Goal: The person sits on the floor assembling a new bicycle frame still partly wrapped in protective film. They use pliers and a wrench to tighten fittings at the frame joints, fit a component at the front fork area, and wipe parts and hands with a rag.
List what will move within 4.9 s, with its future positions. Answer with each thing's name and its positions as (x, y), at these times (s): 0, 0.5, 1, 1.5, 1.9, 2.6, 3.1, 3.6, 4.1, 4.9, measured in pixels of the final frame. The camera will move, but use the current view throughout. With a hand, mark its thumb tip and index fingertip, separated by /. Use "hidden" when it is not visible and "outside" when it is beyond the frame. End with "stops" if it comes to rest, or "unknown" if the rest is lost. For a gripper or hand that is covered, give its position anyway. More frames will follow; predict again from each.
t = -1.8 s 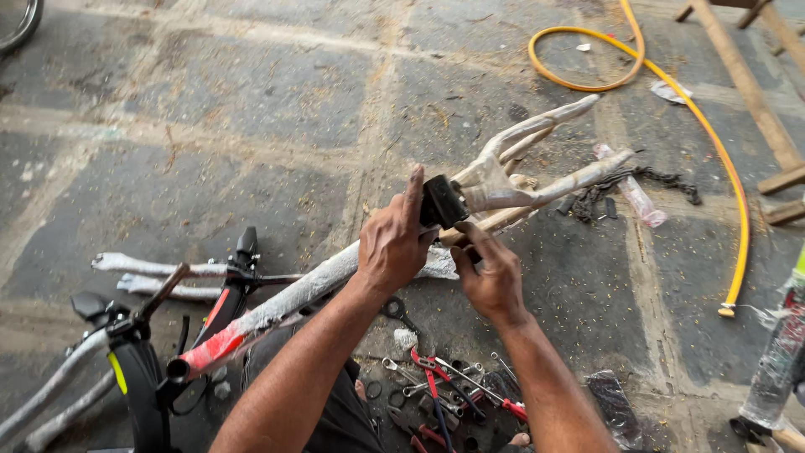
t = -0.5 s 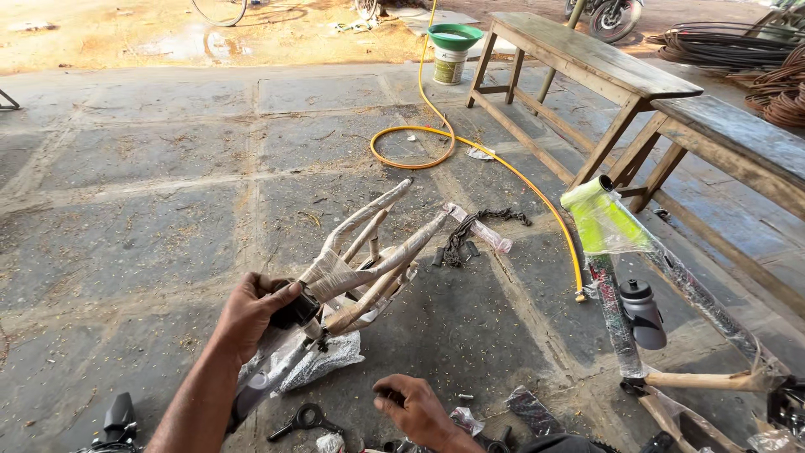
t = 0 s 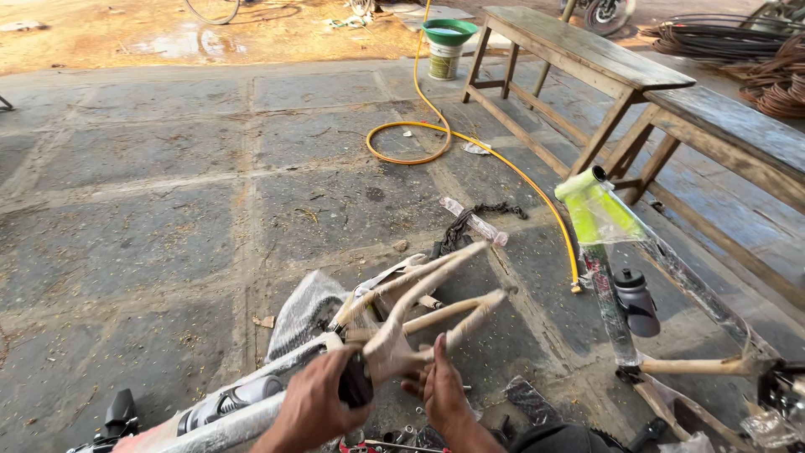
red and silver wrapped bicycle frame: (352, 340) (343, 389) (351, 382) (352, 379) (357, 368) (392, 333) (386, 322) stops
left hand: (363, 407)/(354, 343) outside/(374, 438) outside/(398, 442) (314, 432)/(279, 421) outside (325, 382)/(324, 384) (391, 439)/(376, 435) (393, 436)/(387, 424) (393, 379)/(398, 378) outside/(389, 435)
right hand: (438, 344)/(416, 350) (443, 413)/(432, 415) (443, 414)/(416, 428) (419, 402)/(412, 416) (421, 384)/(424, 397) (420, 415)/(428, 419) outside outside (425, 412)/(428, 395) outside/(405, 452)

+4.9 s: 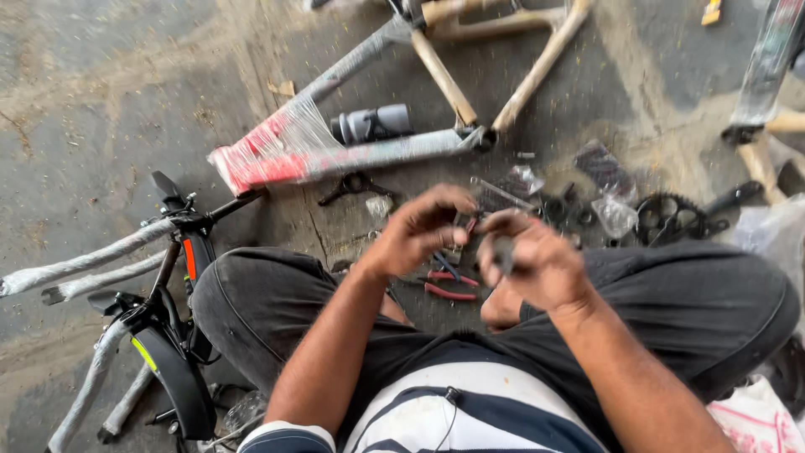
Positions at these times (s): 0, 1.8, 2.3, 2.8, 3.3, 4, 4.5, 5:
black bottom bracket cup: (463, 220) hidden (426, 230) (447, 201) (463, 127) (472, 84) stops
black cylindrical socket tool: (503, 253) hidden hidden (490, 206) (606, 109) hidden hidden outside
left hand: (459, 229)/(465, 203) (444, 207)/(455, 196) (419, 218)/(442, 243) (451, 238)/(445, 206) (477, 135)/(462, 115) (477, 89)/(466, 70) stops

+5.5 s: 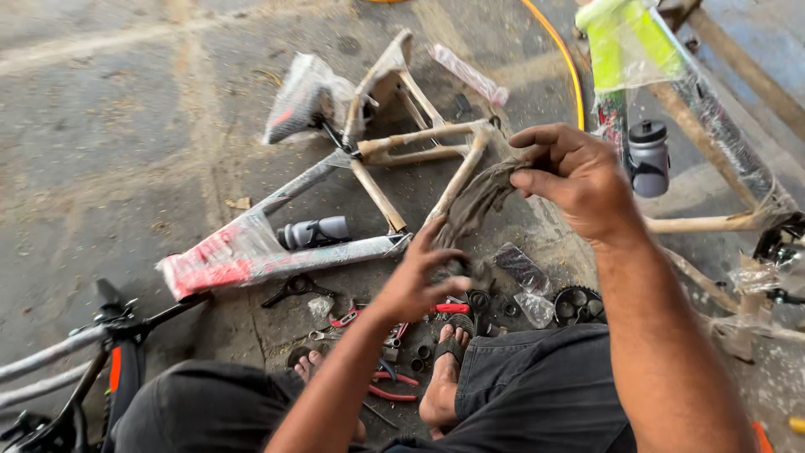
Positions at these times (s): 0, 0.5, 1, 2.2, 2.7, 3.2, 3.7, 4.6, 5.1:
dirty grey rag: (481, 199) (452, 230) (509, 265) (441, 302) (393, 330) (424, 365) (415, 338) (521, 315) (501, 304)
black bottom bracket cup: (450, 267) (402, 274) (354, 281) (363, 295) (379, 321) (387, 329) (389, 335) (423, 357) hidden
left hand: (461, 284)/(458, 255) (431, 235)/(457, 235) (369, 286)/(369, 276) (359, 297)/(382, 291) (375, 317)/(392, 322) (384, 342)/(400, 318) (394, 343)/(405, 323) (413, 343)/(416, 341) (432, 325)/(430, 317)
right hand: (520, 180)/(519, 143) (462, 294)/(458, 256) (565, 254)/(556, 234) (444, 290)/(443, 273) (403, 350)/(383, 328) (445, 330)/(432, 319) (411, 368)/(404, 345) (545, 283)/(538, 279) (518, 273)/(519, 268)

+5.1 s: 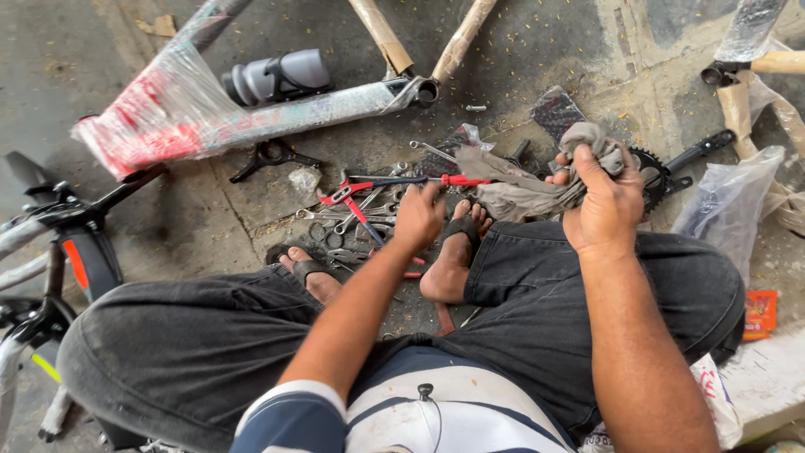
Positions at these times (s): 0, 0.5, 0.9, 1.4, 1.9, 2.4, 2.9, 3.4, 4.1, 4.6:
dirty grey rag: (541, 182) (458, 267) (437, 288) (449, 295) (432, 317) (446, 278) (435, 321) (535, 206) (538, 194) (452, 265)
black bottom bracket cup: hidden (423, 241) (422, 262) (413, 250) (419, 282) (405, 261) (419, 214) hidden hidden hidden
left hand: (443, 196)/(442, 184) (415, 224)/(433, 227) (435, 273)/(440, 244) (403, 254)/(423, 233) (430, 303)/(439, 266) (393, 241)/(416, 257) (425, 238)/(424, 206) (430, 225)/(437, 215) (443, 222)/(441, 209) (407, 224)/(423, 236)
right hand: (580, 148)/(583, 139) (467, 256)/(462, 240) (452, 283)/(439, 265) (476, 274)/(470, 253) (464, 277)/(445, 260) (457, 292)/(447, 278) (497, 256)/(477, 236) (560, 187)/(561, 166) (557, 170)/(557, 147) (467, 267)/(464, 238)

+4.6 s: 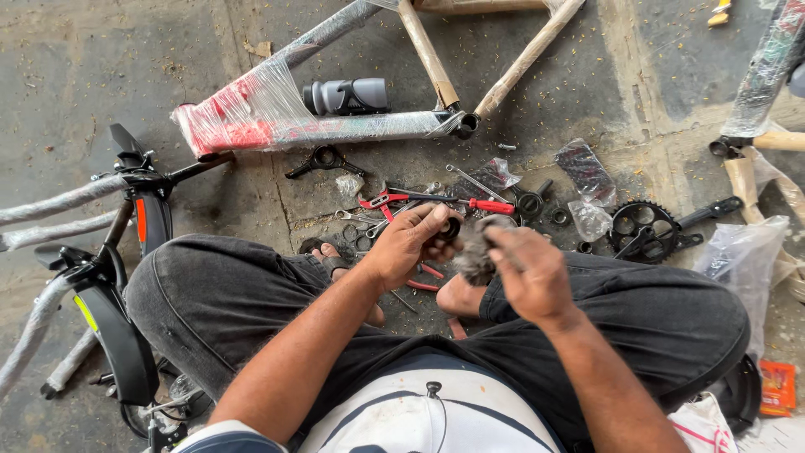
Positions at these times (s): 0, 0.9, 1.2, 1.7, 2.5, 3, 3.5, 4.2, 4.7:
dirty grey rag: (478, 249) (461, 281) (473, 243) (455, 297) (455, 262) (468, 298) (497, 231) (568, 199) (558, 167)
black bottom bracket cup: (448, 228) (447, 237) (454, 236) (452, 241) (448, 249) (469, 247) (459, 245) (426, 211) hidden
left hand: (444, 209)/(455, 224) (441, 228)/(460, 230) (453, 233)/(459, 238) (470, 273)/(473, 239) (443, 229)/(457, 244) (470, 268)/(475, 234) (458, 269)/(470, 232) (434, 226)/(432, 202) (454, 228)/(453, 209)
right hand: (492, 252)/(492, 225) (493, 252)/(506, 229) (466, 269)/(459, 252) (498, 262)/(503, 237) (466, 271)/(459, 252) (501, 255)/(491, 244) (506, 238)/(511, 223) (605, 187)/(605, 176) (589, 164)/(591, 148)

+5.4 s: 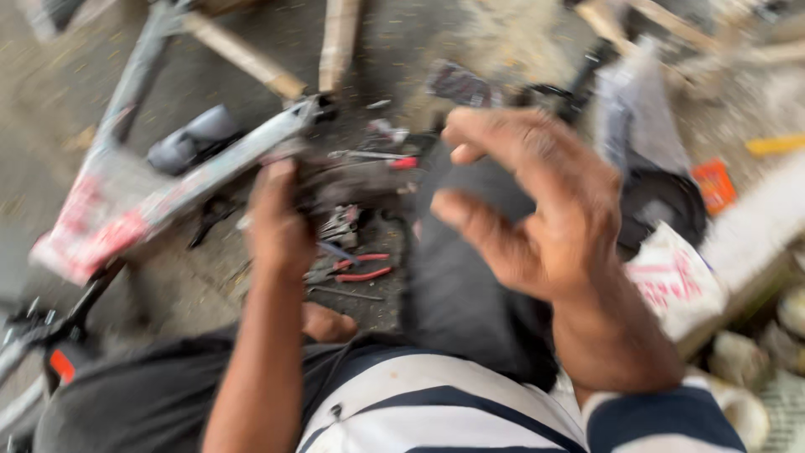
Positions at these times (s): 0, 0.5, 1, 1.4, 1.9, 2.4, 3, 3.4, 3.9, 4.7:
dirty grey rag: (340, 186) (286, 232) (296, 233) (302, 228) (310, 227) (316, 229) (286, 266) (297, 250) hidden hidden
black bottom bracket cup: hidden hidden hidden hidden hidden hidden (272, 219) (290, 211) (299, 215) (307, 222)
black lock ring: hidden hidden (539, 176) (539, 176) (555, 181) (501, 185) (411, 191) (329, 196) (357, 191) (344, 204)
left hand: (280, 164)/(303, 155) (240, 213)/(261, 205) (268, 212)/(280, 206) (278, 209)/(289, 204) (285, 205)/(295, 200) (272, 206)/(289, 209) (309, 213)/(285, 178) (313, 232)/(285, 186) (322, 239)/(295, 190) (331, 247)/(305, 196)
right hand: (441, 194)/(465, 132) (529, 187)/(535, 181) (478, 199)/(480, 201) (480, 203)/(482, 203) (560, 163)/(564, 162) (532, 176)/(545, 172) (492, 82)/(489, 74) (310, 186)/(323, 211) (334, 201)/(331, 196) (335, 216)/(328, 200)

